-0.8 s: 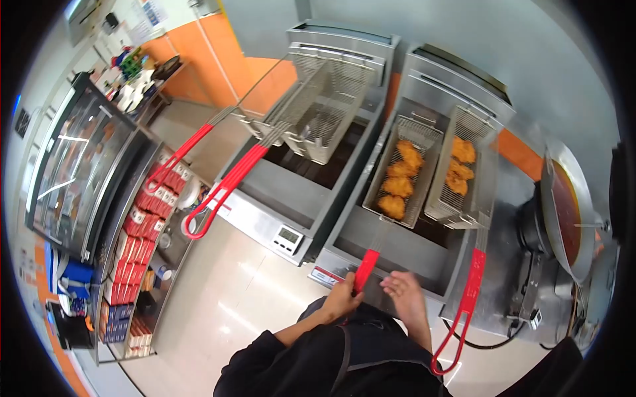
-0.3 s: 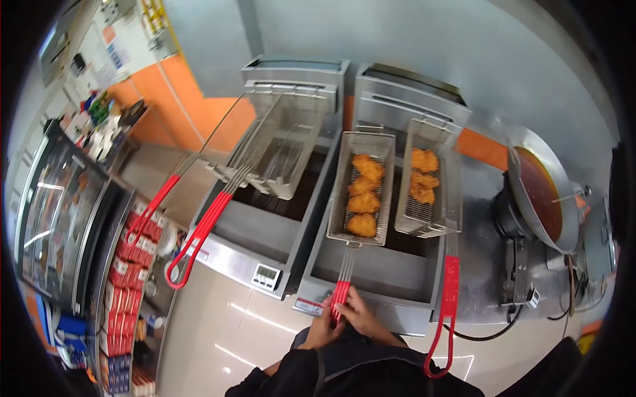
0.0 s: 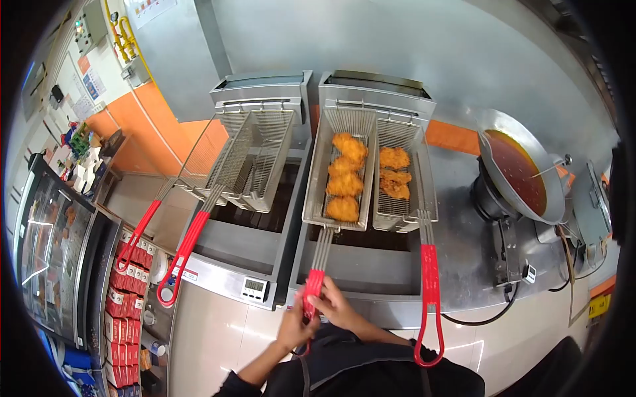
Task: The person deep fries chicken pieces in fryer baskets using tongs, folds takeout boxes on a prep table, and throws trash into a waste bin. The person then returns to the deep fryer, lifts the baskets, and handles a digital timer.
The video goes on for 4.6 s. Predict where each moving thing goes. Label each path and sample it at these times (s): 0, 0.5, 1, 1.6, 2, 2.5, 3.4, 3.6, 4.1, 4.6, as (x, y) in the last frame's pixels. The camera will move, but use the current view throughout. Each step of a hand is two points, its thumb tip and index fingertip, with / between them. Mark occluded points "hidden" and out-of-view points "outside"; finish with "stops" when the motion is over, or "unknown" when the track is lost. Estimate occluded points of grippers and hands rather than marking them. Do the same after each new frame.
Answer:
left hand: (318, 316)/(308, 291) (330, 288)/(320, 283) (342, 296)/(337, 277) (227, 294)/(226, 285) (237, 298)/(239, 287) (242, 300)/(243, 287) (246, 299)/(246, 288) (246, 302)/(246, 294) (234, 292)/(234, 289) (228, 308)/(227, 304)
right hand: (312, 295)/(310, 280) (322, 250)/(315, 234) (338, 259)/(325, 251) (270, 306)/(274, 299) (253, 296)/(254, 290) (251, 299)/(254, 290) (261, 295)/(260, 288) (265, 309)/(268, 301) (337, 306)/(310, 280) (329, 278)/(312, 280)

